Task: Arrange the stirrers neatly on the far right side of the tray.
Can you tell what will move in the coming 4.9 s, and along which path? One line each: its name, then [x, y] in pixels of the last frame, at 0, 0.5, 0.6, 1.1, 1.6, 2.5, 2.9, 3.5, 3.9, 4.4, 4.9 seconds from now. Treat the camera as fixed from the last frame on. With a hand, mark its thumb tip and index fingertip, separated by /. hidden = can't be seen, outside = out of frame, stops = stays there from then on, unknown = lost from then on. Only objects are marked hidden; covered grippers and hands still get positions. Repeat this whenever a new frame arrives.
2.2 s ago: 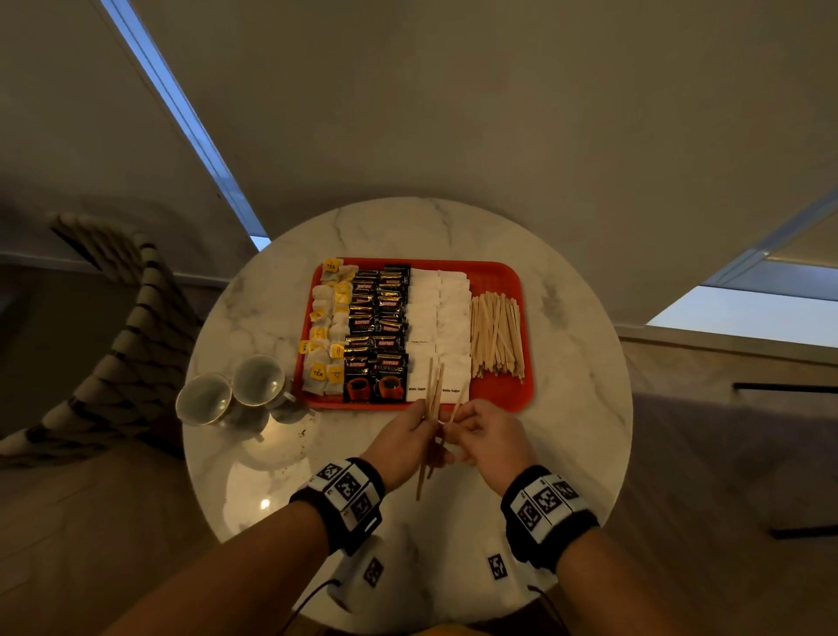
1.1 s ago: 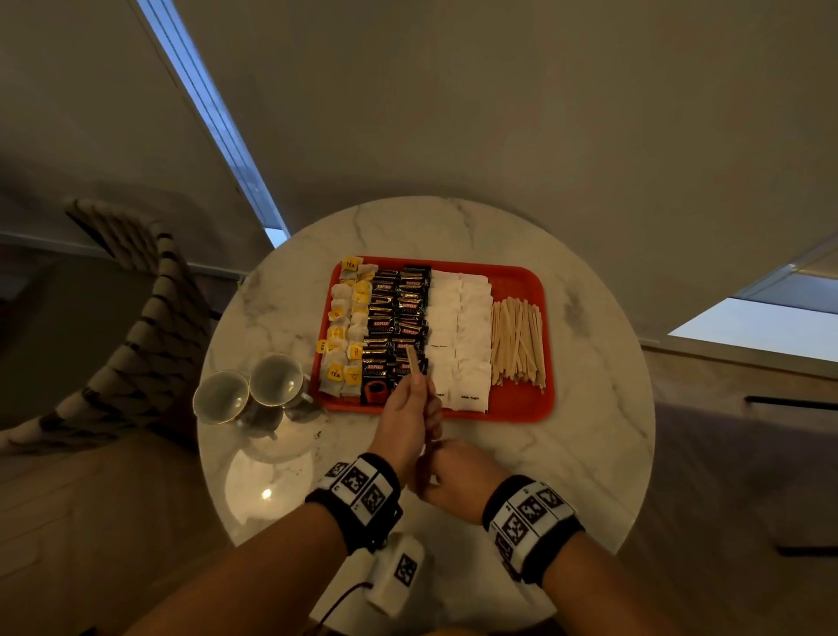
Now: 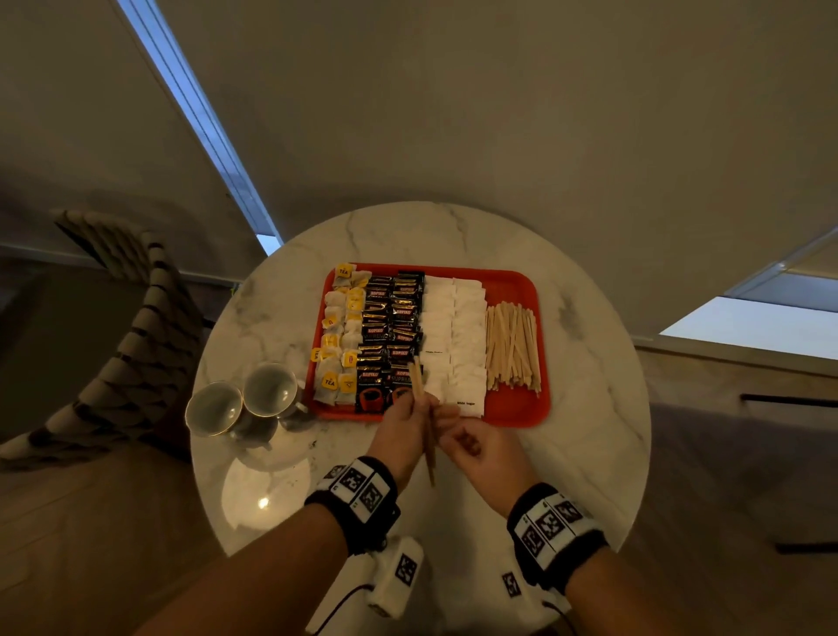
small bunch of wooden stirrers: [424, 420] [444, 396] [459, 398] [553, 366] hidden hidden hidden hidden hidden hidden hidden
left hand: [421, 397]/[439, 404] [442, 385]/[459, 392] [458, 388]/[477, 396] [522, 352]/[520, 354] [511, 344]/[497, 319] [506, 331]/[499, 324] [520, 294]/[510, 288] [531, 314]/[519, 304] [533, 312]/[521, 300] [499, 347]/[486, 341] [498, 351]/[490, 332]
right hand: [442, 440]/[438, 439] [452, 467]/[464, 481] [476, 443]/[479, 453] [549, 376]/[554, 381] [531, 350]/[534, 348] [534, 350]/[537, 343] [525, 410]/[524, 415] [507, 418]/[497, 405] [502, 406]/[490, 388] [520, 356]/[524, 332] [520, 357]/[521, 332]

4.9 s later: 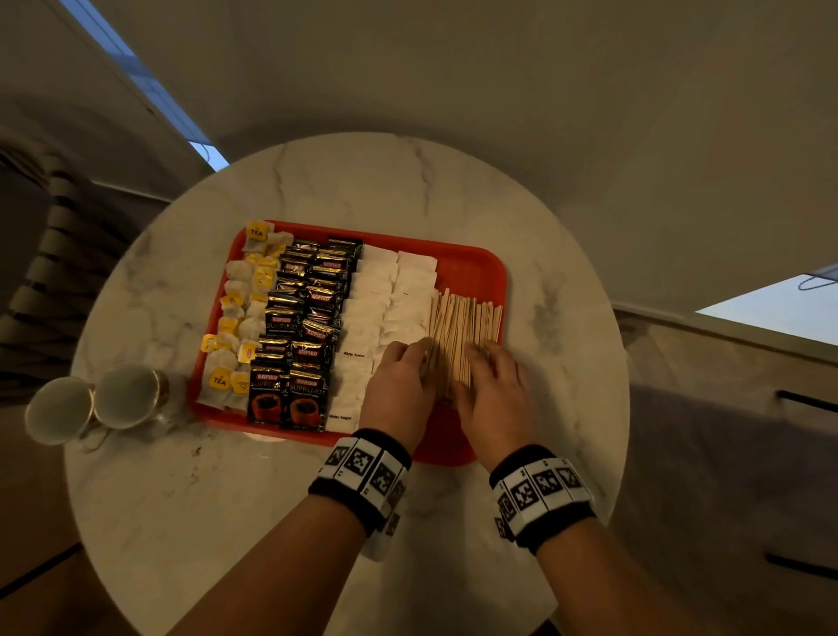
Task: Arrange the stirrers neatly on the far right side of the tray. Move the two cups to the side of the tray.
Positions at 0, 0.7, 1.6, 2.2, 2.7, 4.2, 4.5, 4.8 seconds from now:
pile of wooden stirrers: [462, 341] [459, 347] [472, 352] [463, 343] [464, 342] [437, 269] [434, 246] [434, 244]
red tray with sachets: [352, 341] [352, 341] [352, 341] [352, 341] [352, 341] [340, 265] [338, 243] [335, 240]
left hand: [430, 367]/[429, 336] [434, 282]/[436, 268] [487, 309]/[481, 295] [426, 337]/[428, 320] [439, 340]/[438, 330] [287, 336]/[297, 325] [287, 315]/[294, 307] [284, 312]/[291, 305]
right hand: [457, 379]/[470, 342] [414, 436]/[407, 400] [436, 434]/[435, 420] [472, 372]/[488, 345] [466, 377]/[482, 354] [441, 380]/[438, 367] [436, 358]/[431, 344] [433, 362]/[426, 346]

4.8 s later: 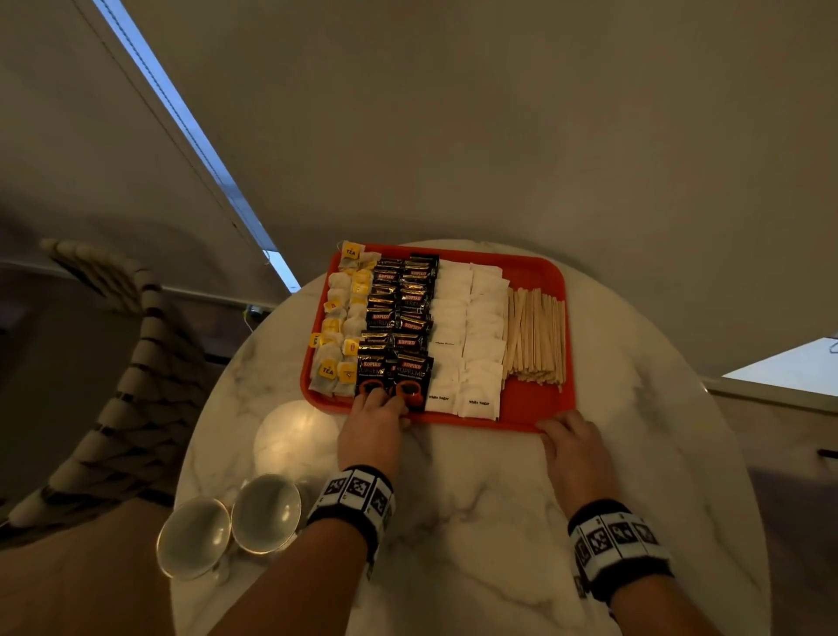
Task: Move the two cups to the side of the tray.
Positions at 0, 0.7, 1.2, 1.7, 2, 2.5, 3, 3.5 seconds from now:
pale teacup with gold rim: [195, 538] [195, 538] [195, 538] [201, 533] [221, 516] [435, 484] [621, 406] [613, 358]
pale teacup with gold rim: [267, 514] [267, 514] [267, 514] [271, 511] [281, 514] [515, 488] [712, 419] [680, 375]
left hand: [403, 409]/[404, 401] [405, 491]/[402, 477] [255, 623]/outside [221, 568]/[228, 566] [239, 555]/[251, 562] [432, 530]/[435, 533] [619, 444]/[615, 448] [614, 390]/[617, 393]
right hand: [547, 450]/[539, 433] [495, 522]/[492, 500] [367, 604]/[382, 597] [294, 536]/[298, 528] [310, 538]/[314, 551] [534, 528]/[529, 548] [719, 459]/[717, 476] [684, 413]/[677, 420]

